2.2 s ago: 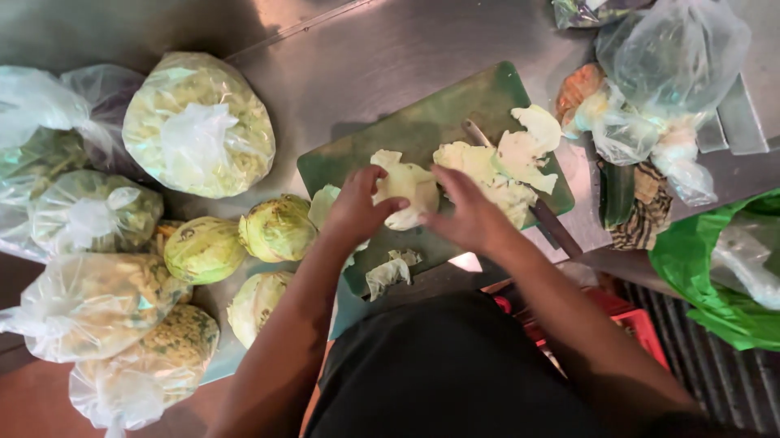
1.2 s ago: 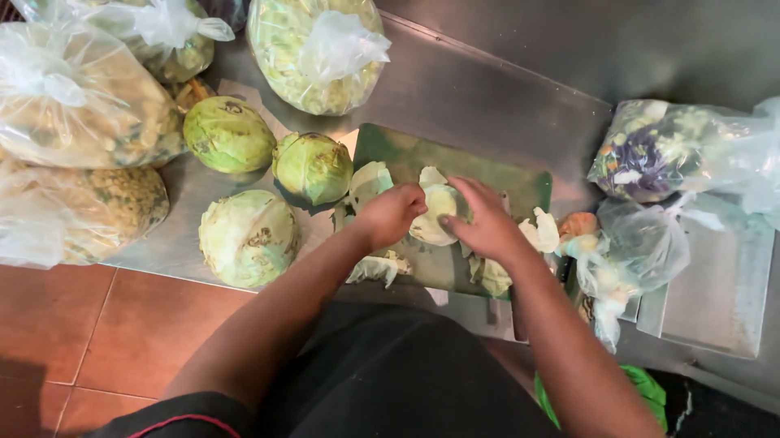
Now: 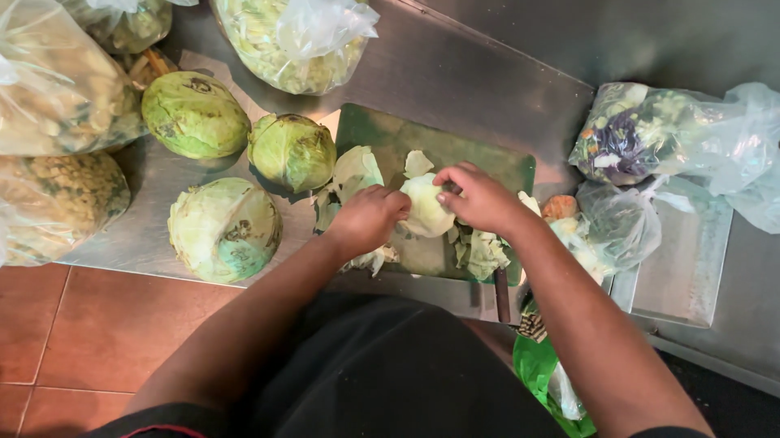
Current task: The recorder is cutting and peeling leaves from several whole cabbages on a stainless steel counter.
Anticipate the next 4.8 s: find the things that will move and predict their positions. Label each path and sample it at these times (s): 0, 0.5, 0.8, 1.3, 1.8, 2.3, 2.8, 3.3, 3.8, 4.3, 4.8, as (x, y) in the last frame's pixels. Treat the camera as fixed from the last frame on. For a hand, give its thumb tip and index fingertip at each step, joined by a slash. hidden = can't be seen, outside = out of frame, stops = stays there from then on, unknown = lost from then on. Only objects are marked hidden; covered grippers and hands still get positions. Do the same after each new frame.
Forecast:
small pale cabbage: (425, 204) (428, 203) (432, 200) (433, 198) (427, 190) (429, 195) (440, 204) (436, 201) (434, 205) (450, 203) (450, 206)
left hand: (394, 216)/(400, 213) (412, 222)/(411, 203) (415, 221)/(413, 206) (413, 220)/(414, 209) (405, 228)/(413, 218) (421, 179)/(431, 167) (438, 200)/(448, 177) (436, 200)/(447, 180) (439, 201)/(449, 180) (459, 219)/(444, 168) (472, 223)/(446, 176)
right hand: (437, 202)/(436, 181) (451, 196)/(452, 186) (450, 238)/(448, 231) (447, 204)/(456, 178) (433, 215)/(440, 183) (432, 231)/(431, 220) (449, 259)/(448, 243) (434, 224)/(460, 199) (448, 227)/(459, 207) (470, 222)/(478, 204) (469, 219)/(460, 212)

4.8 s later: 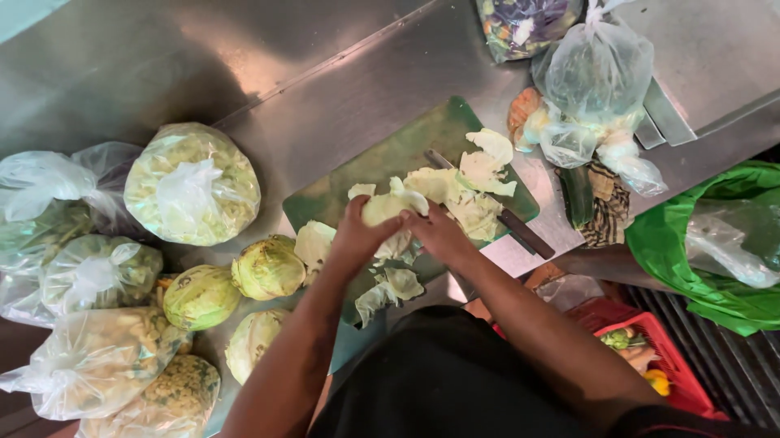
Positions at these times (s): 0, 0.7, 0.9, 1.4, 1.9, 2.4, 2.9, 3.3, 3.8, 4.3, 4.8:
small pale cabbage: (386, 217) (378, 240) (388, 251) (379, 260) (362, 256) (368, 247) (339, 246) (308, 222) (342, 257) (338, 256) (296, 138)
left hand: (402, 221)/(368, 196) (404, 261)/(353, 213) (415, 283)/(366, 225) (392, 276)/(344, 235) (376, 274)/(326, 233) (390, 265)/(334, 229) (317, 247)/(307, 229) (263, 229)/(296, 210) (327, 275)/(316, 226) (310, 255)/(312, 233) (295, 121)/(271, 124)
right hand: (410, 213)/(411, 208) (400, 225)/(403, 245) (408, 222)/(412, 257) (413, 224)/(413, 243) (403, 248)/(387, 236) (402, 249)/(392, 223) (402, 234)/(380, 223) (420, 227)/(411, 206) (357, 214)/(345, 220) (409, 211)/(403, 213) (503, 237)/(518, 214)

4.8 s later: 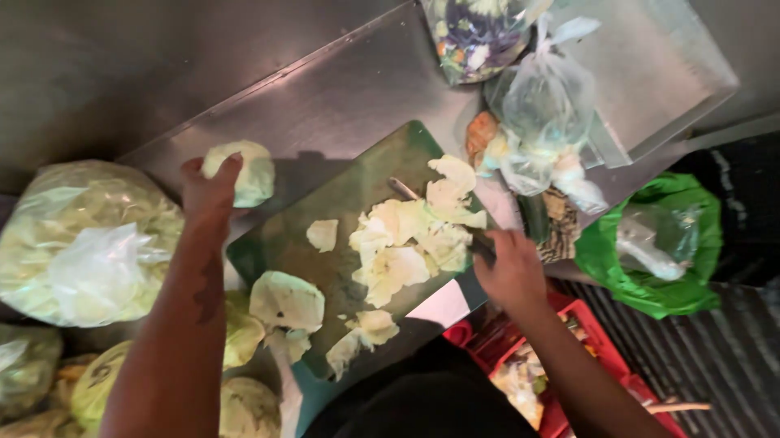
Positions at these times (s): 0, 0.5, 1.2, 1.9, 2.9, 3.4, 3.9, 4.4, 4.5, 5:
dark-handled kitchen knife: (470, 241) (460, 223) (470, 191) (495, 180) stops
bunch of loose cabbage leaves: (408, 237) (422, 233) (387, 275) (345, 280) (342, 266) (382, 253) (457, 212) outside outside outside
clear bag of purple and green vegetable scraps: (478, 34) (478, 34) (478, 34) (478, 34) (478, 34) (478, 34) (478, 34) outside (511, 1) (494, 16)
left hand: (237, 156)/(206, 158) (435, 247)/(398, 204) (406, 304)/(389, 273) (372, 361)/(352, 349) (333, 309)/(327, 285) (385, 269)/(371, 251) (479, 259)/(470, 194) outside outside outside
right hand: (477, 257)/(489, 233) (512, 267)/(519, 249) (472, 220)/(486, 189) (352, 312)/(353, 234) (373, 296)/(342, 256) (398, 290)/(385, 224) (491, 211)/(473, 177) outside outside outside

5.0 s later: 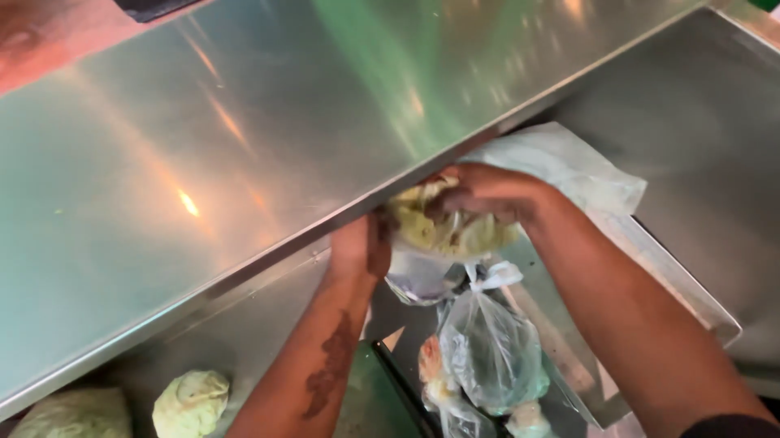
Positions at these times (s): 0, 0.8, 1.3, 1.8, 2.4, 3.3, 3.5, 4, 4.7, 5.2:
bunch of loose cabbage leaves: (451, 221) (436, 238) stops
clear bag of purple and green vegetable scraps: (433, 255) (435, 245) (455, 212) (455, 212) (455, 212) (455, 212) (455, 212) (455, 212) (455, 212) (462, 226)
small cabbage leaf scrap: outside outside outside outside outside (324, 418) (347, 417) (410, 415) (525, 412) (476, 197)
left hand: (370, 194)/(377, 198) (342, 250)/(333, 227) outside outside outside outside outside outside outside (437, 162)/(436, 170)
right hand: (436, 215)/(415, 191) (464, 234)/(470, 195) outside/(406, 423) outside outside (318, 418)/(322, 409) outside outside (524, 387)/(510, 388) (481, 192)/(478, 175)

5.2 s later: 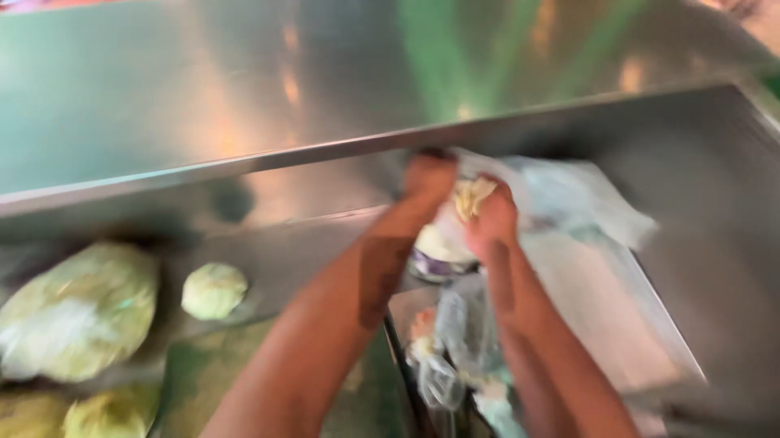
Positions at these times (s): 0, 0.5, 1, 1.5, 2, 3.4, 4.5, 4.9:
small pale cabbage: (213, 292) (213, 292) (198, 278) outside outside outside outside outside
dark-handled kitchen knife: (399, 365) (399, 365) (382, 341) (358, 399) outside outside outside outside
clear bag of purple and green vegetable scraps: (451, 225) (372, 286) stops
left hand: (450, 153)/(447, 162) (247, 268)/(209, 263) (210, 293)/(169, 261) outside/(217, 398) outside/(248, 410) outside/(228, 437) outside outside
right hand: (477, 193)/(480, 179) (452, 408)/(450, 397) (402, 393)/(415, 371) outside outside outside outside outside

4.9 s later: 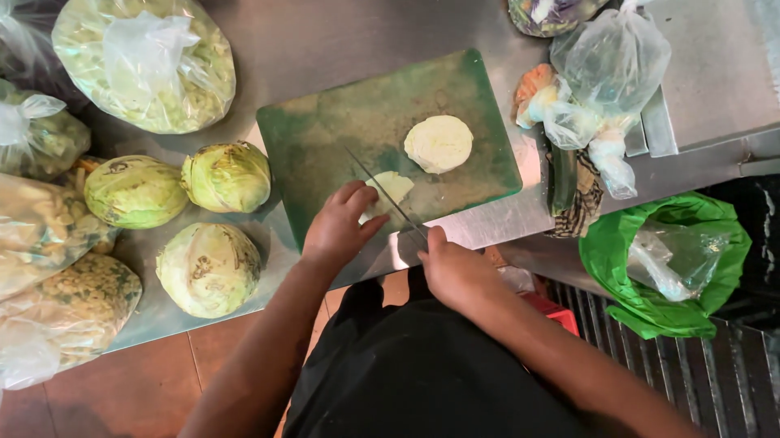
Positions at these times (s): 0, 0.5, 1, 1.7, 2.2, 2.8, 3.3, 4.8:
small pale cabbage: (384, 196) (389, 188) (306, 145) (292, 140) stops
dark-handled kitchen knife: (391, 201) (401, 225) (460, 235) (516, 218) (487, 180) (448, 191) (439, 214) (473, 183)
pale cabbage piece: (439, 144) (439, 144) (439, 144) (439, 144) (457, 177) (446, 186) (432, 184) (360, 188)
left hand: (385, 219)/(373, 197) (403, 218)/(377, 166) (305, 126)/(285, 120) (405, 135)/(384, 119) (448, 188)/(422, 182) (433, 197)/(405, 187) (427, 196)/(399, 187) (335, 212)/(305, 191)
right hand: (422, 257)/(440, 245) (411, 248)/(423, 243) (487, 294)/(494, 280) (524, 277)/(533, 268) (491, 234)/(505, 221) (462, 244)/(480, 241) (441, 225)/(457, 220) (477, 247)/(476, 248)

